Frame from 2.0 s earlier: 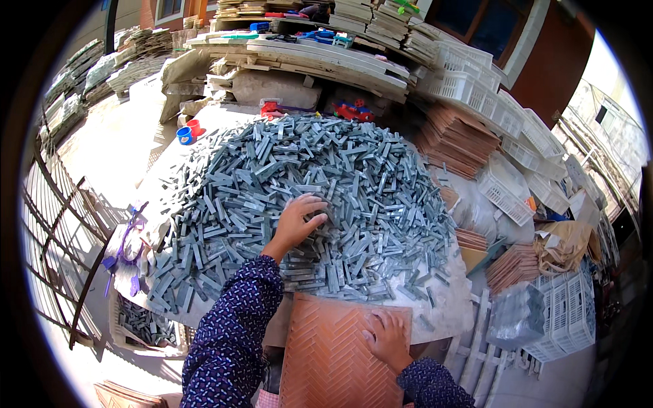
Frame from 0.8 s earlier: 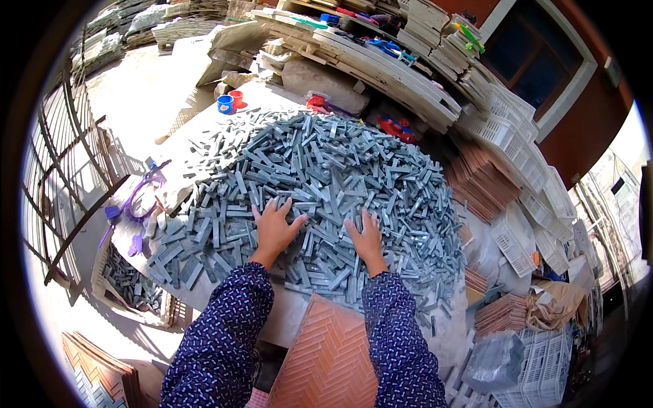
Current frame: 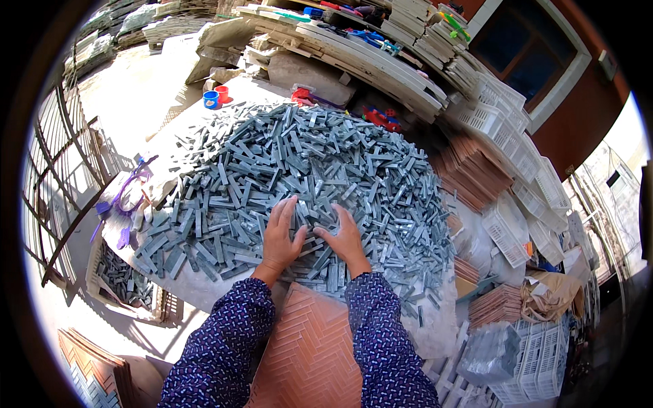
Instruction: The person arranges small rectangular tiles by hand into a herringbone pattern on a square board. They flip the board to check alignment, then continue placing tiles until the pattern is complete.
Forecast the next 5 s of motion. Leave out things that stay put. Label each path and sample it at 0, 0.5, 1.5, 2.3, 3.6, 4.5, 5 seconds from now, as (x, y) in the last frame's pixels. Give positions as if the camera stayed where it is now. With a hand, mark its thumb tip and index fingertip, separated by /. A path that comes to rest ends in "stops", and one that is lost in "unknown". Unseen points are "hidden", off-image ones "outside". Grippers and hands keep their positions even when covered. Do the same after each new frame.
orange herringbone board: (313, 350) (313, 350) (313, 350) (320, 367) (311, 375) stops
handful of gray tiles: (313, 230) (327, 243) (351, 282) (341, 374) stops
left hand: (300, 227)/(287, 196) (308, 233)/(298, 211) (341, 270)/(346, 254) outside/(279, 384) outside outside/(319, 403) outside
right hand: (314, 232)/(334, 205) (325, 240)/(337, 220) (372, 266)/(367, 252) outside/(404, 400) outside outside outside

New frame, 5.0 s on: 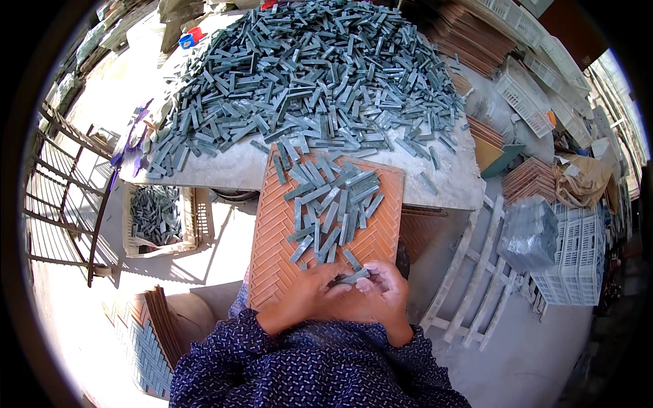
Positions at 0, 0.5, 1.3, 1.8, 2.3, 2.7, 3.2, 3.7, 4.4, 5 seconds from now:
handful of gray tiles: (331, 202) (331, 202) (331, 202) (328, 198) (329, 217) (327, 217) (327, 217) (327, 217) (330, 213) (344, 202)
gray rectangular tile: (353, 276) (278, 261) hidden hidden hidden hidden hidden hidden hidden hidden
gray rectangular tile: hidden hidden hidden hidden (293, 186) (298, 193) (305, 203) (262, 227) hidden hidden
left hand: (344, 287)/(348, 268) (267, 265)/(272, 257) (208, 239)/(213, 234) (310, 212)/(306, 174) (299, 242)/(304, 225) (290, 187)/(293, 179) (298, 222)/(305, 206) (253, 229)/(281, 224) (305, 274)/(312, 245) (329, 247)/(340, 219)
right hand: (361, 279)/(368, 265) (358, 277)/(357, 268) (397, 234)/(400, 229) (345, 206)/(356, 177) (349, 248)/(347, 226) (356, 255)/(360, 238) (361, 258)/(362, 248) (350, 264)/(352, 256) (337, 262)/(338, 241) (385, 256)/(387, 240)

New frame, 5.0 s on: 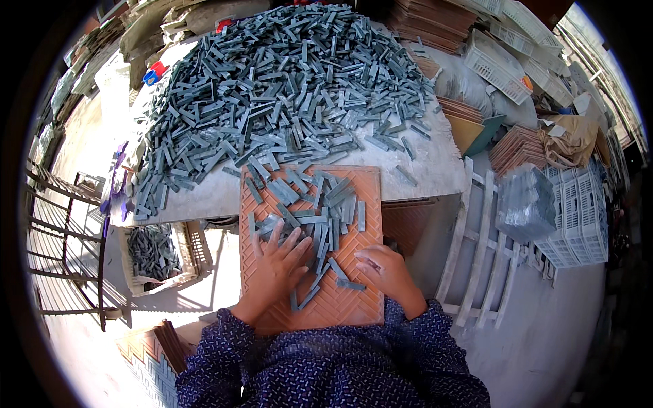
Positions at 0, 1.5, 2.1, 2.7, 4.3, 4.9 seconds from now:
gray rectangular tile: (351, 286) hidden hidden hidden (383, 302) (375, 300)
left hand: (302, 268)/(306, 240) (319, 359)/(326, 353) (319, 361)/(327, 355) (323, 360)/(328, 350) (337, 306)/(343, 295) (345, 314)/(345, 302)
right hand: (358, 268)/(357, 252) (348, 352)/(354, 338) (347, 353)/(354, 340) (342, 358)/(346, 345) (386, 310)/(389, 301) (378, 307)/(383, 300)

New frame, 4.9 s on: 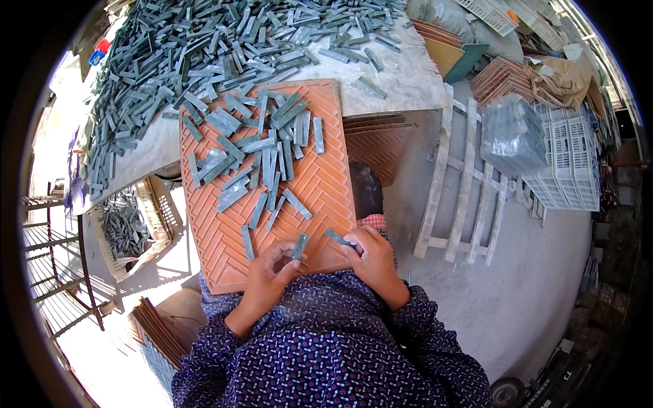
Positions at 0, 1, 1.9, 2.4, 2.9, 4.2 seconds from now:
gray rectangular tile: (300, 246) (318, 248) (309, 247) (303, 246) (303, 246) hidden
gray rectangular tile: (297, 204) (297, 204) (297, 204) (323, 205) (337, 231) hidden
gray rectangular tile: (276, 213) (276, 213) (276, 213) (280, 215) (307, 234) hidden
left hand: (298, 262)/(297, 245) (313, 265)/(312, 240) (303, 253)/(302, 242) (272, 234)/(263, 223) (291, 246)/(287, 241) (276, 332)/(276, 318)
right hand: (345, 248)/(350, 239) (342, 236)/(346, 230) (315, 214)/(318, 207) (320, 216)/(321, 204) (343, 238)/(340, 228) (302, 293)/(304, 291)

